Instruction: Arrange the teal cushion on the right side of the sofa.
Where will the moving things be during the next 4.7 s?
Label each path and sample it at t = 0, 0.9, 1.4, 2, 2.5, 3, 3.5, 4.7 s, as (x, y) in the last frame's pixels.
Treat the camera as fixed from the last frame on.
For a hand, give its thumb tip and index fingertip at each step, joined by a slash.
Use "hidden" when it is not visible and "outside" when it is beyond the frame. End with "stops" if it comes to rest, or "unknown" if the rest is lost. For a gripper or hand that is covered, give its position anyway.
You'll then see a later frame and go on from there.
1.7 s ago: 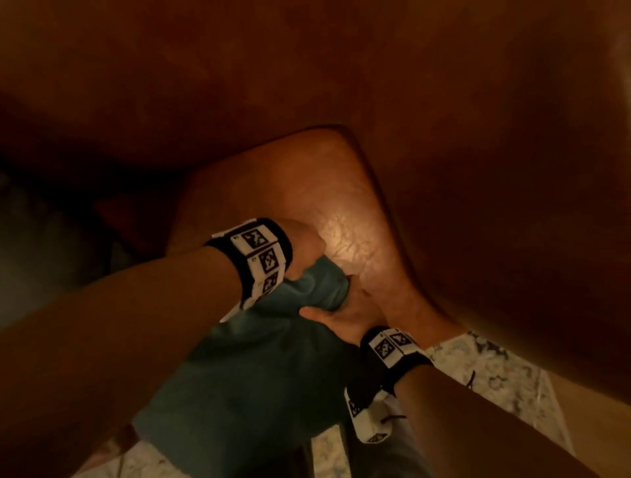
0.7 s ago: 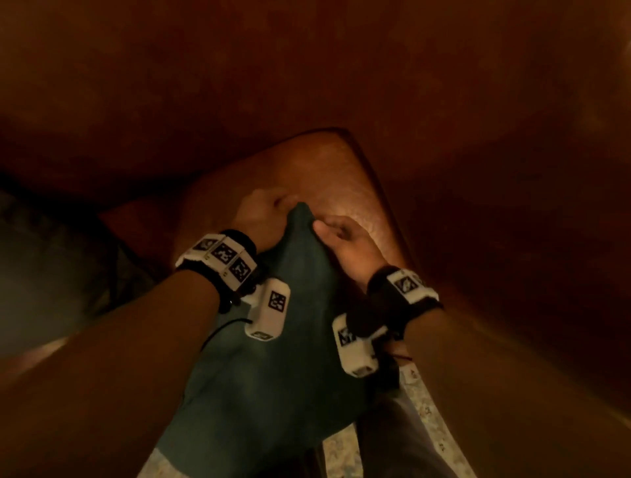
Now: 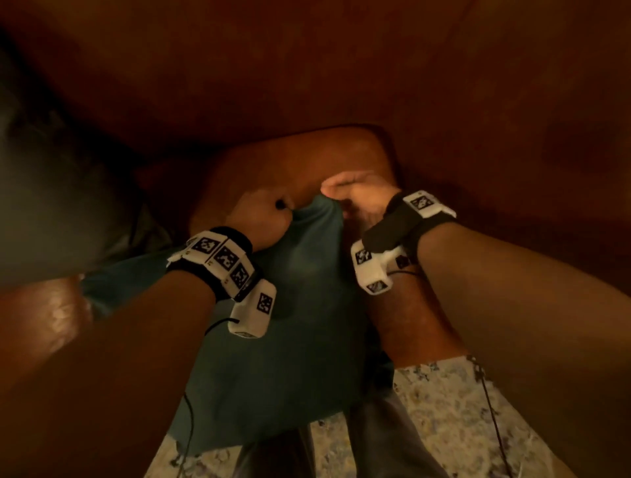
teal square cushion: (251, 330) (258, 331) (261, 332) (259, 317) (254, 307) (248, 320) (259, 326) (258, 328)
left hand: (286, 206)/(293, 210) (306, 165)/(319, 166) (332, 233)/(323, 233) (296, 171)/(295, 173) (314, 360)/(280, 278) (306, 332)/(277, 264) (299, 367)/(271, 309) (298, 372)/(275, 307)
right hand: (317, 192)/(321, 191) (330, 240)/(338, 234) (332, 239)/(345, 236) (336, 236)/(346, 239) (381, 357)/(381, 349) (425, 411)/(419, 400) (411, 373)/(407, 370) (381, 360)/(382, 356)

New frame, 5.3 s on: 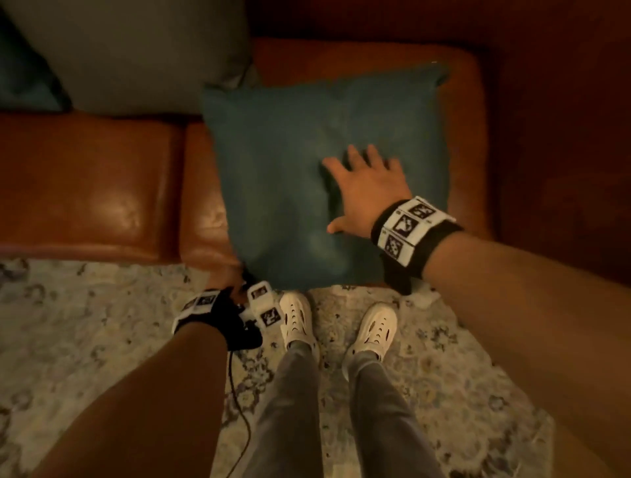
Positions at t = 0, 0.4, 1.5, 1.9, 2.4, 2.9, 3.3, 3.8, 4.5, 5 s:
teal square cushion: (325, 177) (331, 175) (324, 184) (331, 179) (360, 200) (374, 201) (362, 196) (355, 195) (357, 188) (356, 188)
left hand: (242, 268)/(243, 264) (258, 269)/(253, 267) (222, 295)/(219, 300) (257, 254)/(253, 259) (271, 257)/(259, 255) (318, 152)/(267, 136) (312, 151)/(272, 145) (312, 148)/(276, 146) (331, 112)/(323, 95) (374, 179)/(373, 149)
right hand: (328, 229)/(328, 156) (343, 222)/(340, 152) (342, 219)/(342, 157) (408, 159)/(449, 141) (465, 212)/(477, 202) (441, 140)/(476, 150) (410, 137)/(445, 147) (407, 135)/(442, 148) (390, 113)/(405, 99) (385, 143)/(390, 124)

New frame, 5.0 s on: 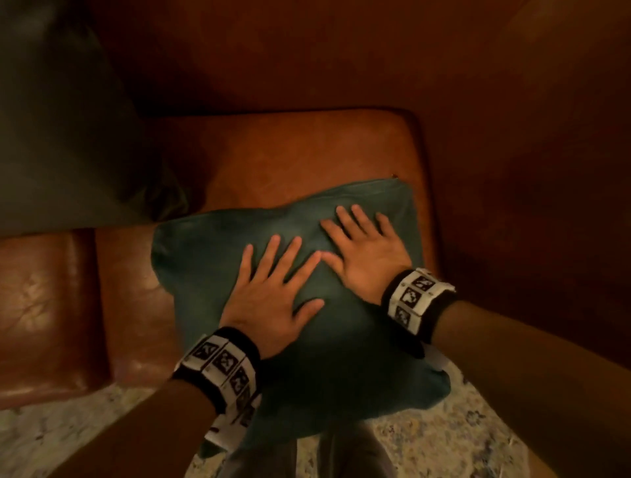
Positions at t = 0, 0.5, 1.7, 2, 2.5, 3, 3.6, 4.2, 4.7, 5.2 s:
teal square cushion: (301, 306) (299, 300) (321, 315) (320, 319) (302, 317) (302, 319) (306, 316) (304, 315) stops
left hand: (318, 298)/(312, 255) (349, 312)/(339, 270) (340, 313)/(335, 266) (313, 339)/(297, 289) (219, 412)/(192, 386) (303, 409)/(295, 366) (204, 399)/(202, 403) (264, 307)/(241, 268) (283, 256)/(276, 223) (219, 237)/(207, 218)
right hand: (324, 251)/(326, 219) (365, 260)/(372, 226) (422, 380)/(454, 348) (418, 391)/(436, 356) (335, 358)/(329, 299) (341, 342)/(335, 286) (346, 335)/(340, 282) (308, 327)/(319, 257) (308, 319)/(321, 255) (341, 223)/(354, 199)

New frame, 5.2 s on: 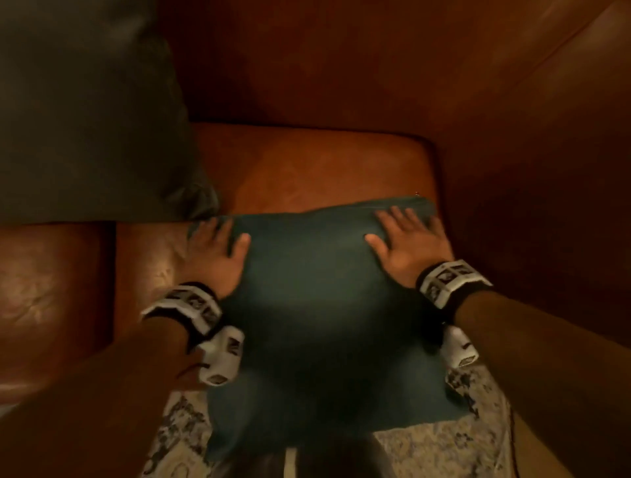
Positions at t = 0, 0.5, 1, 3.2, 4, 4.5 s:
teal square cushion: (323, 320) (332, 323) (331, 331) (350, 382) (335, 309) (327, 305)
left hand: (251, 241)/(237, 222) (262, 293)/(240, 259) (255, 393)/(225, 351) (120, 276)/(163, 293) (248, 341)/(214, 313) (249, 258)/(220, 240)
right hand: (370, 237)/(378, 216) (401, 275)/(398, 245) (410, 360)/(405, 326) (508, 249)/(507, 223) (416, 310)/(441, 286) (380, 262)/(403, 223)

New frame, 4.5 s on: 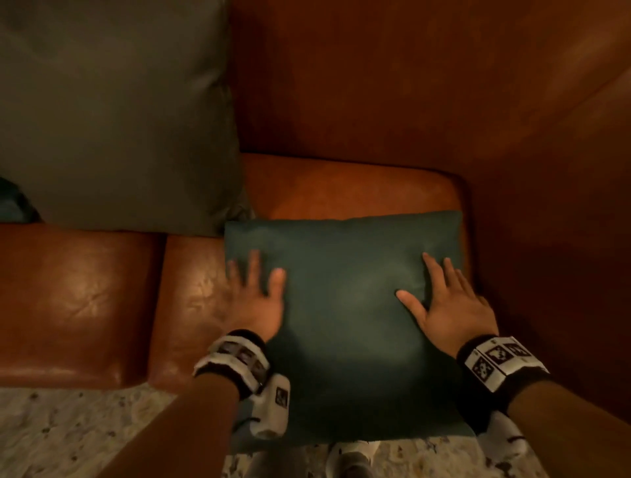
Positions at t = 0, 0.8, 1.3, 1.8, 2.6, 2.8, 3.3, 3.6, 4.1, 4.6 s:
teal square cushion: (347, 327) (354, 322) (365, 317) (355, 326) (358, 319) (359, 322) (370, 315) (368, 316) (366, 326) (346, 340)
left hand: (279, 274)/(254, 257) (356, 263)/(352, 235) (387, 282)/(376, 249) (237, 239)/(228, 232) (387, 298)/(367, 257) (380, 308)/(365, 270) (404, 332)/(397, 280) (405, 332)/(397, 271) (382, 402)/(403, 322) (207, 411)/(175, 404)
right hand: (402, 289)/(428, 253) (360, 274)/(364, 245) (405, 261)/(401, 234) (446, 233)/(442, 228) (435, 232)/(436, 225) (458, 207)/(430, 209) (459, 309)/(417, 308) (555, 400)/(496, 377) (477, 404)/(499, 385) (383, 386)/(387, 338)

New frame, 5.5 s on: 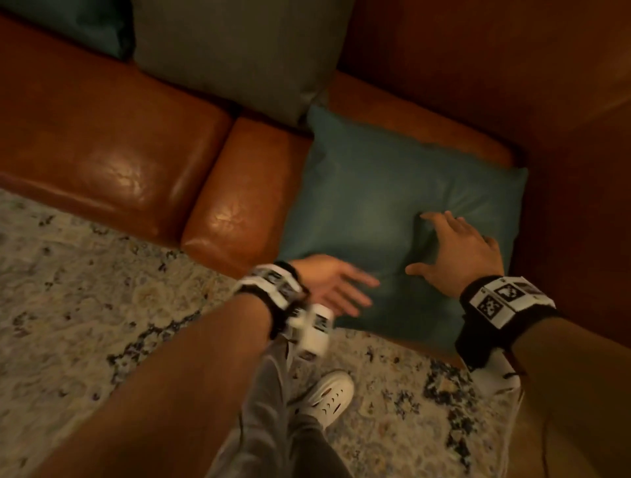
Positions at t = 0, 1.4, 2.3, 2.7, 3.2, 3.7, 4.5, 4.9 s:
teal square cushion: (394, 227) (406, 216) (417, 220) (402, 232) (402, 239) (505, 199) (466, 195) (443, 162)
left hand: (362, 280)/(373, 295) (390, 149)/(390, 136) (343, 156)/(314, 136) (337, 248)/(313, 204) (274, 310)/(270, 284) (296, 121)/(291, 127) (297, 15)/(299, 84) (323, 196)/(324, 200)
right hand: (406, 266)/(425, 213) (421, 167)/(427, 155) (497, 203)/(505, 186) (495, 282)/(507, 270) (480, 368)/(489, 339) outside outside (481, 269)/(495, 263)

